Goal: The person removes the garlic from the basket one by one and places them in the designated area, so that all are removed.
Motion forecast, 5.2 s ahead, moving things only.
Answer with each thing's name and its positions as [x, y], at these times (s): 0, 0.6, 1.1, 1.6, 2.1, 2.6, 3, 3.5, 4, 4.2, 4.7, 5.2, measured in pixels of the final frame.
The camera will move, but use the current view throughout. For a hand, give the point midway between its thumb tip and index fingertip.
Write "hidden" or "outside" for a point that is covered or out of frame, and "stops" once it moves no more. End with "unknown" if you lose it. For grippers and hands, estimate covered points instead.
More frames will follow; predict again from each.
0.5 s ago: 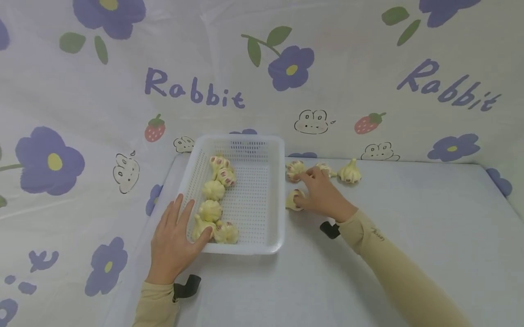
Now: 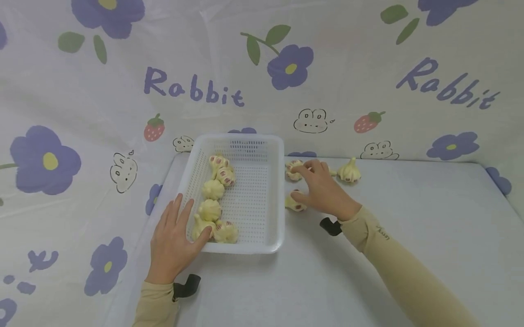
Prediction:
right hand: [295, 181] [280, 177] [267, 176] [255, 174] [242, 172] [236, 172] [229, 177] [228, 180] [230, 184] [233, 184] stops

